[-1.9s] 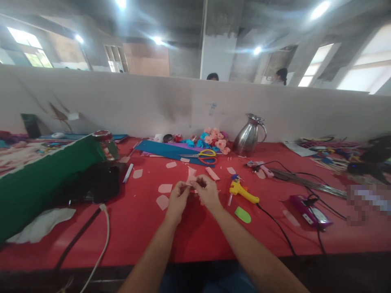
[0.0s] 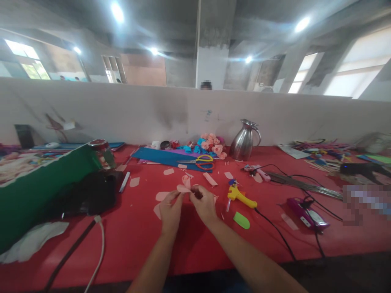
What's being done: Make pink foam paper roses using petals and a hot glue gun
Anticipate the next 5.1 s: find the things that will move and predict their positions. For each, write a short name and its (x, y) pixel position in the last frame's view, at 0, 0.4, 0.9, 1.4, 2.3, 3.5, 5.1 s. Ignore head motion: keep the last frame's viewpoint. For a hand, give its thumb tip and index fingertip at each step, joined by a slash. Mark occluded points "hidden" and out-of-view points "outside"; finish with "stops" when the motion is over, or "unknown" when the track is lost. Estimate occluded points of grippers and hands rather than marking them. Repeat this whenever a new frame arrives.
left hand: (184, 193)/(183, 190) (183, 193)/(184, 190) (183, 192)/(182, 191) (183, 192)/(183, 194) (182, 192)/(182, 189) (188, 192)/(191, 188) (186, 192)/(186, 192)

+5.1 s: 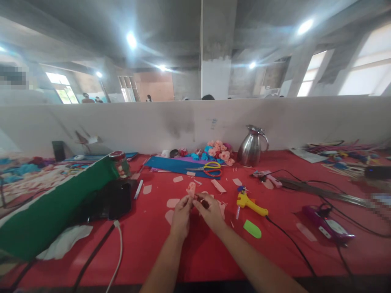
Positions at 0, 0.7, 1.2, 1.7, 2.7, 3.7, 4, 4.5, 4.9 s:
pink foam rose: (191, 190) (198, 189) (199, 189) (198, 189) (199, 188) (198, 187) (199, 188) (200, 188) (202, 189)
right hand: (195, 201)/(194, 196) (200, 195)/(199, 193) (201, 195)/(198, 196) unknown

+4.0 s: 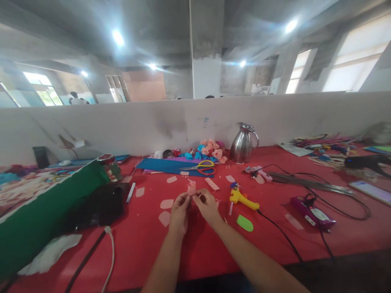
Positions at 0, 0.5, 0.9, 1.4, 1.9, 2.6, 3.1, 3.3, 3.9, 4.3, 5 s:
pink foam rose: (192, 188) (193, 188) (195, 188) (182, 184) (183, 186) (183, 189) (180, 191) (179, 190) (187, 195) stops
yellow hot glue gun: (241, 199) (241, 199) (241, 199) (241, 199) (241, 199) (239, 197) (241, 195) (242, 186) (222, 206) (215, 210) (215, 209)
pink foam petal: hidden hidden hidden hidden (191, 200) (195, 205) (191, 208) (192, 207) (196, 215) stops
left hand: (191, 197)/(189, 194) (193, 198)/(191, 193) (193, 198)/(192, 197) (187, 194)/(185, 194) (187, 197)/(184, 197) (184, 200)/(181, 200) (182, 201)/(179, 202) (180, 202)/(177, 200) (186, 206)/(184, 205) stops

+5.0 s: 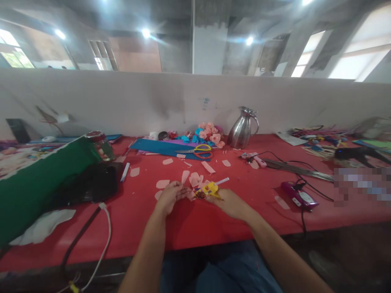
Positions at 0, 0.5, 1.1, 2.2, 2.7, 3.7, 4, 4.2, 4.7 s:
yellow hot glue gun: (211, 190) (212, 189) (209, 191) (210, 190) (226, 176) (231, 179) stops
pink foam petal: (191, 195) (191, 196) (190, 195) (192, 195) (191, 193) (199, 172) stops
right hand: (208, 197)/(207, 197) (209, 196)/(208, 195) (205, 198)/(207, 200) (208, 197)/(209, 198) (229, 181)/(228, 174) (200, 170)/(201, 179) (201, 170)/(201, 176) stops

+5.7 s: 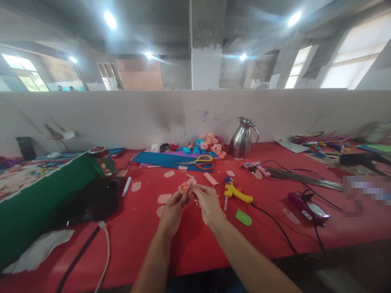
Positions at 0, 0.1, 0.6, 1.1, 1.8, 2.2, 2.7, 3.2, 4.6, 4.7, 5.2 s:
pink foam rose: (184, 189) (185, 188) (186, 188) (185, 187) (191, 190) (194, 193) (191, 190) (191, 192) (188, 188) (188, 188) (191, 189)
left hand: (188, 195)/(189, 192) (188, 196)/(190, 192) (188, 196)/(190, 189) (186, 195)/(186, 194) (190, 199)/(191, 196) (192, 201)/(193, 199) (192, 200)/(192, 192) (194, 200)/(198, 197) (192, 199)/(194, 195) (194, 200)/(195, 196) (195, 201)/(196, 195)
right hand: (193, 186)/(193, 195) (192, 186)/(193, 196) (192, 186)/(191, 197) (195, 191)/(190, 188) (190, 198)/(187, 194) (192, 202)/(189, 200) (192, 198)/(190, 201) (193, 199)/(192, 203) (195, 199)/(194, 196) stops

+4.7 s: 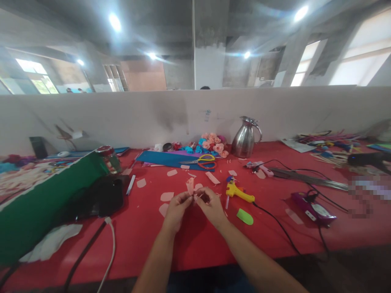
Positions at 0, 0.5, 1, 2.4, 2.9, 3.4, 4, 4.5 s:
pink foam rose: (190, 186) (192, 188) (195, 187) (198, 189) (200, 187) (198, 191) (197, 229) (199, 225)
yellow hot glue gun: (238, 192) (238, 192) (238, 192) (238, 192) (238, 192) (238, 192) (237, 188) (226, 202)
left hand: (195, 198)/(197, 195) (196, 199)/(197, 193) (197, 199)/(198, 193) (192, 195)/(192, 195) (197, 198)/(197, 194) (193, 197)/(194, 194) (189, 224)/(190, 226) (189, 219)/(189, 221)
right hand: (196, 197)/(195, 195) (196, 197)/(197, 196) (197, 196)/(197, 195) (198, 193)/(201, 196) (199, 191)/(201, 195) (225, 196)/(222, 188) (245, 195)/(238, 186) (228, 212)/(229, 215)

